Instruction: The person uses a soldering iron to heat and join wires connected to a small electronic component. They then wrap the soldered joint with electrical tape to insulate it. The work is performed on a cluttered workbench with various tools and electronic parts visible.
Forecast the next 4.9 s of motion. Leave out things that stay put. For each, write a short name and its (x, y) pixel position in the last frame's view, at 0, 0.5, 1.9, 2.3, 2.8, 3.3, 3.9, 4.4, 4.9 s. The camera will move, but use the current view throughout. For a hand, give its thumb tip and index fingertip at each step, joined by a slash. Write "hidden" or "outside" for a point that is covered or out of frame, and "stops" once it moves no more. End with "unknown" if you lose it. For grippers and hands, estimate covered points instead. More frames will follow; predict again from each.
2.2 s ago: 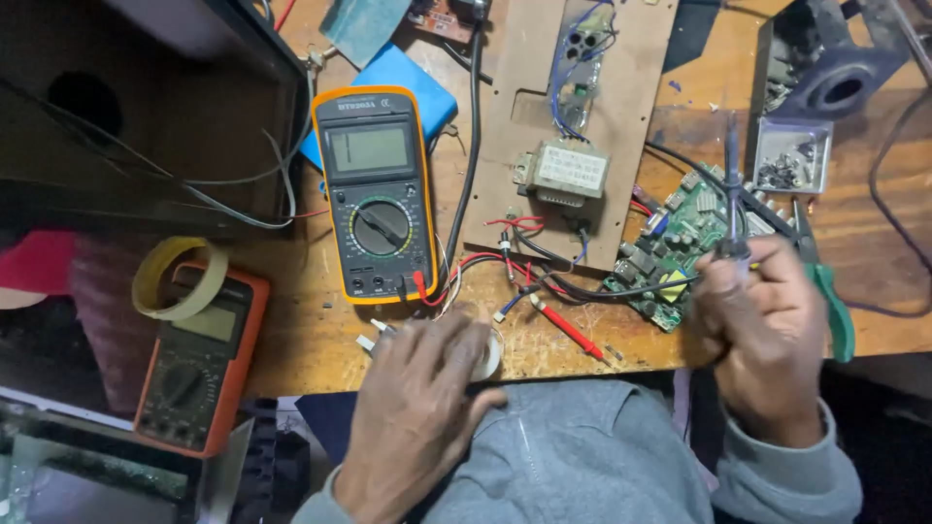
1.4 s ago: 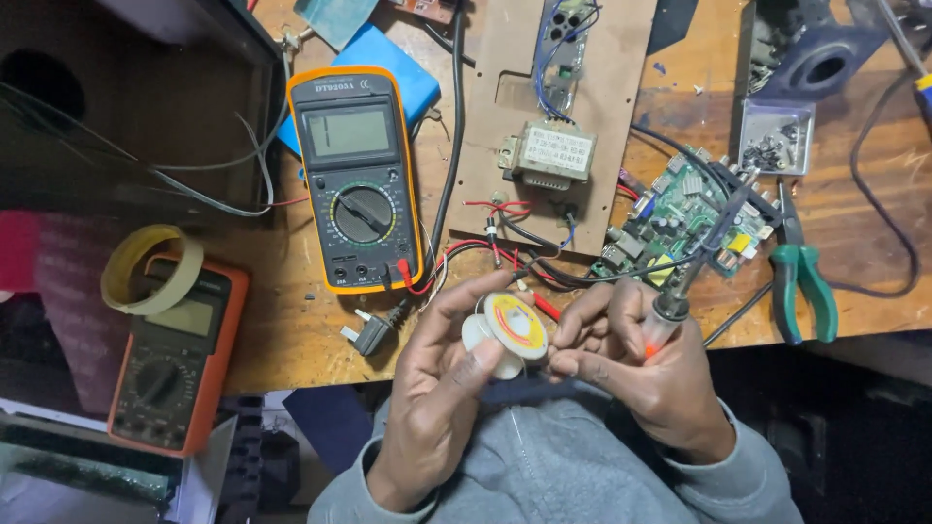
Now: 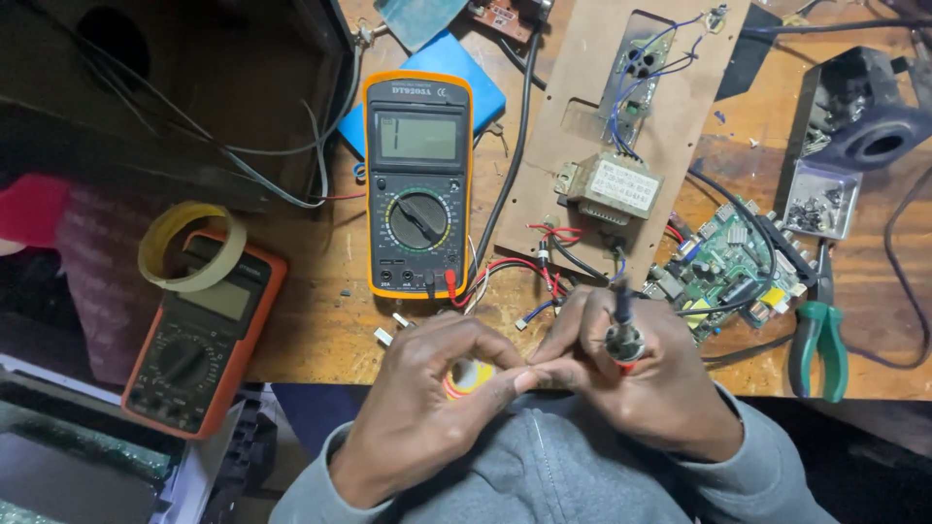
soldering iron: (623, 338) (642, 253) (700, 350) (696, 354) (695, 354) (744, 322) (704, 229) (700, 225) (700, 244)
white solder wire spool: (469, 378) (449, 336) (554, 332) (557, 334) (556, 334) (555, 345) (573, 352) (586, 357) (575, 359)
bunch of black, red and blue wires: (568, 274) (568, 274) (568, 274) (568, 274) (568, 274) (568, 274) (619, 264) (608, 274) (603, 277)
left hand: (532, 374)/(516, 378) (514, 322)/(503, 334) (629, 328)/(619, 333) (632, 326)/(621, 335) (631, 327)/(623, 330) (631, 321)/(621, 326) (642, 328)/(645, 332) (629, 334)/(626, 340) (620, 333)/(616, 336)
right hand: (529, 375)/(604, 370) (541, 240)/(574, 271) (709, 367)/(705, 341) (702, 371)/(702, 344) (702, 373)/(701, 346) (752, 339)/(746, 329) (641, 242)/(669, 239) (645, 242)/(660, 237) (638, 256)/(657, 254)

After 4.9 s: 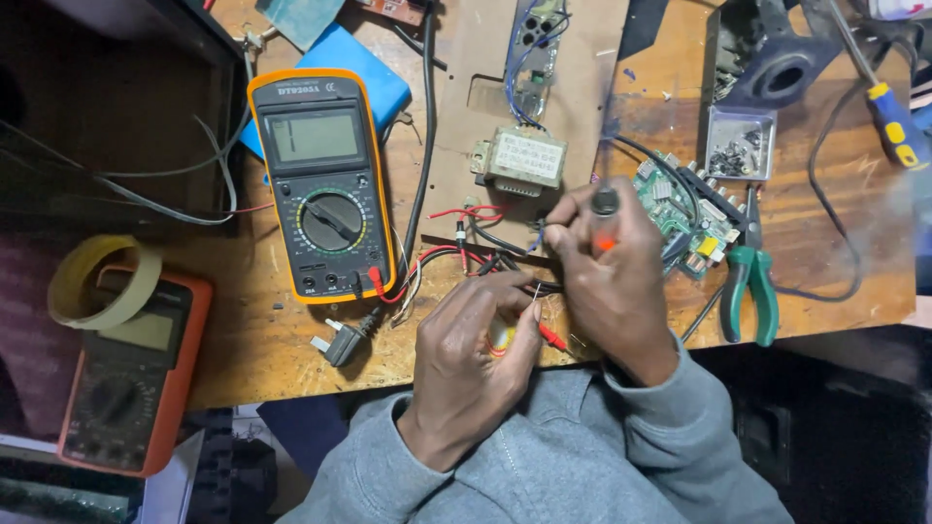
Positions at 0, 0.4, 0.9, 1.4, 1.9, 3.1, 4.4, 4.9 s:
soldering iron: (604, 204) (649, 225) (652, 251) (664, 225) (661, 223) (675, 238) (683, 214) (695, 235)
white solder wire spool: (501, 338) (498, 351) (495, 368) stops
left hand: (532, 304)/(527, 308) (515, 266)/(514, 250) (526, 245)/(522, 251) (513, 241)/(520, 229) (518, 242)/(525, 233) (515, 257)/(511, 202) (523, 251)/(514, 236) (515, 263)/(505, 254)
right hand: (549, 225)/(565, 221) (553, 258)/(598, 265) (555, 245)/(601, 277) (550, 245)/(604, 259) (538, 255)/(600, 258) (551, 269)/(605, 270) (569, 247)/(618, 255) (570, 265)/(620, 266)

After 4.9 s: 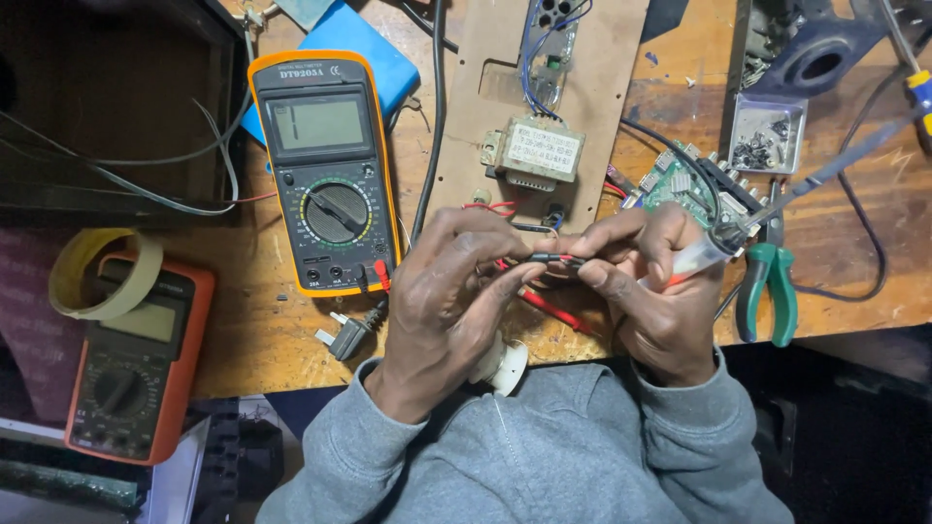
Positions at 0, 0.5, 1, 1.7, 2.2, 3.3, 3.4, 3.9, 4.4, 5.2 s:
soldering iron: (727, 239) (724, 242) (719, 226) (713, 218) (721, 213) (714, 255) (722, 254) (745, 234) (663, 214) (637, 222)
bunch of black, red and blue wires: (555, 259) (550, 261) (554, 261) (547, 265) (556, 269) (559, 257) (562, 248) (565, 233) (562, 218) (558, 253)
left hand: (532, 265)/(522, 255) (534, 271)/(529, 257) (537, 270)/(540, 257) (524, 260)/(526, 273) (540, 269)/(538, 264) (544, 257)/(546, 240) (550, 251)/(550, 237) (552, 240)/(562, 213) (554, 230)/(569, 207) (552, 269)/(550, 276)
right hand: (590, 266)/(642, 268) (574, 269)/(638, 264) (577, 259)/(645, 252) (564, 263)/(639, 253) (572, 269)/(649, 257) (568, 266)/(641, 282) (571, 254)/(644, 275) (596, 217)/(657, 248) (576, 225)/(631, 257) (579, 217)/(592, 236)

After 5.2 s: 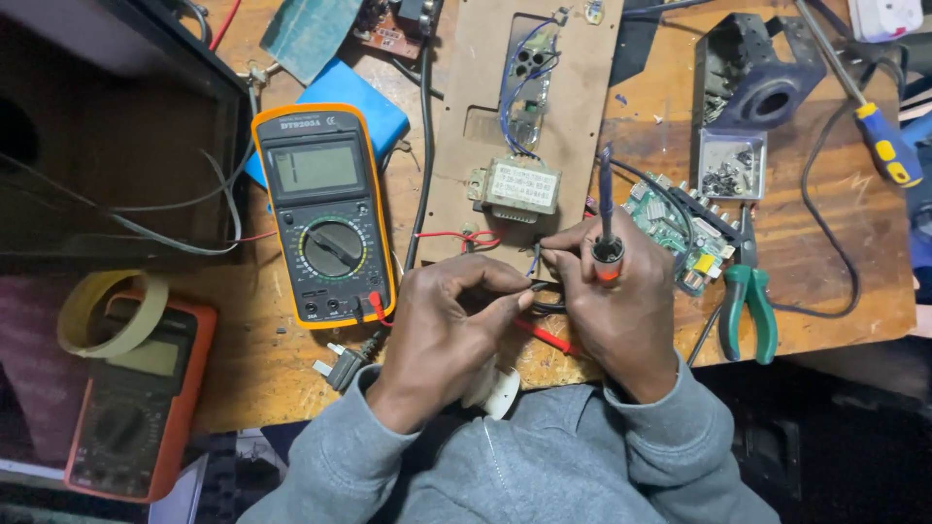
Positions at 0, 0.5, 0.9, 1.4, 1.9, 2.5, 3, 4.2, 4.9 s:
soldering iron: (607, 249) (645, 236) (608, 249) (626, 292) (620, 315) (618, 321) (640, 294) (627, 287) (628, 280)
bunch of black, red and blue wires: (536, 279) (531, 262) (524, 261) (524, 263) (516, 261) (511, 272) (514, 275) (496, 283) (501, 282)
left hand: (530, 295)/(528, 301) (528, 272)/(525, 264) (516, 274)/(518, 255) (516, 270)/(518, 253) (510, 270)/(499, 252) (496, 282)/(490, 266) (502, 290)/(490, 269) (459, 280)/(458, 262) (477, 285)/(446, 259)
right hand: (555, 246)/(566, 262) (548, 248)/(598, 277) (540, 245)/(577, 282) (537, 256)/(579, 315) (529, 267)/(566, 324) (521, 274)/(563, 327) (520, 276)/(573, 312) (521, 296)/(580, 317) (523, 293)/(583, 312)

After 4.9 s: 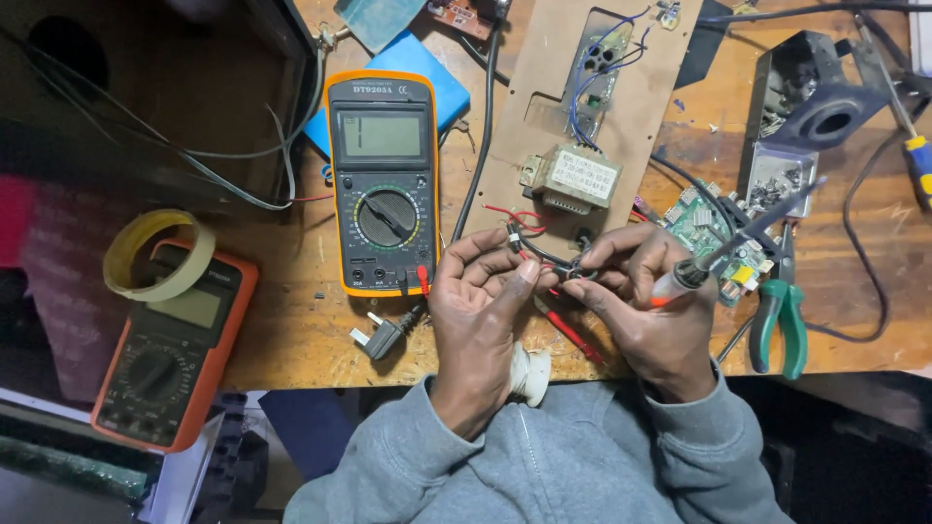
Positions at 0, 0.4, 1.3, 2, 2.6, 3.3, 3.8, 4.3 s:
soldering iron: (689, 275) (665, 278) (684, 277) (673, 278) (659, 275) (686, 262) stops
left hand: (534, 266)/(500, 239) (536, 266)/(505, 233) (550, 284)/(540, 273) (532, 265)/(529, 265) (532, 269)/(516, 251) (540, 270)/(509, 225) (544, 274)/(512, 234) (544, 281)/(508, 235)
right hand: (577, 280)/(639, 303) (563, 278)/(631, 300) (569, 294)/(632, 310) (573, 290)/(632, 312) (556, 280)/(607, 313) (567, 279)/(625, 297) (564, 279)/(621, 298) (572, 288)/(629, 304)

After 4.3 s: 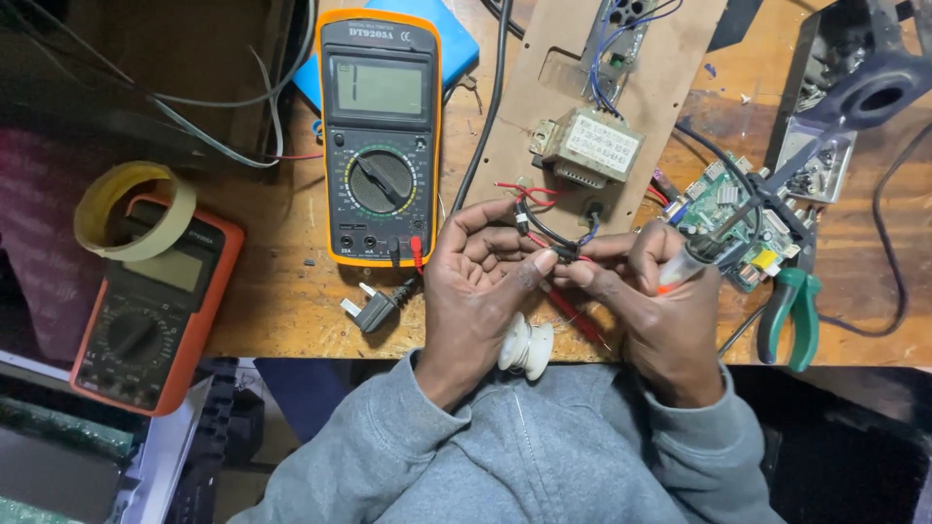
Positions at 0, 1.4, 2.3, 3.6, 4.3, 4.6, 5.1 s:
soldering iron: (702, 249) (700, 252) (704, 256) (722, 253) (627, 295) (605, 297) (666, 300)
bunch of black, red and blue wires: (562, 253) (557, 249) (553, 246) (565, 240) (550, 237) (544, 235) (566, 247)
left hand: (550, 260)/(513, 207) (522, 230)/(517, 205) (526, 238)/(516, 226) (558, 246)/(524, 224) (536, 228)/(523, 220) (526, 212)/(526, 225) (547, 241)/(540, 235)
right hand: (579, 268)/(640, 289) (575, 260)/(636, 287) (572, 258)/(635, 287) (583, 254)/(648, 282) (546, 240)/(605, 296) (555, 225)/(585, 290) (559, 257)/(623, 304)

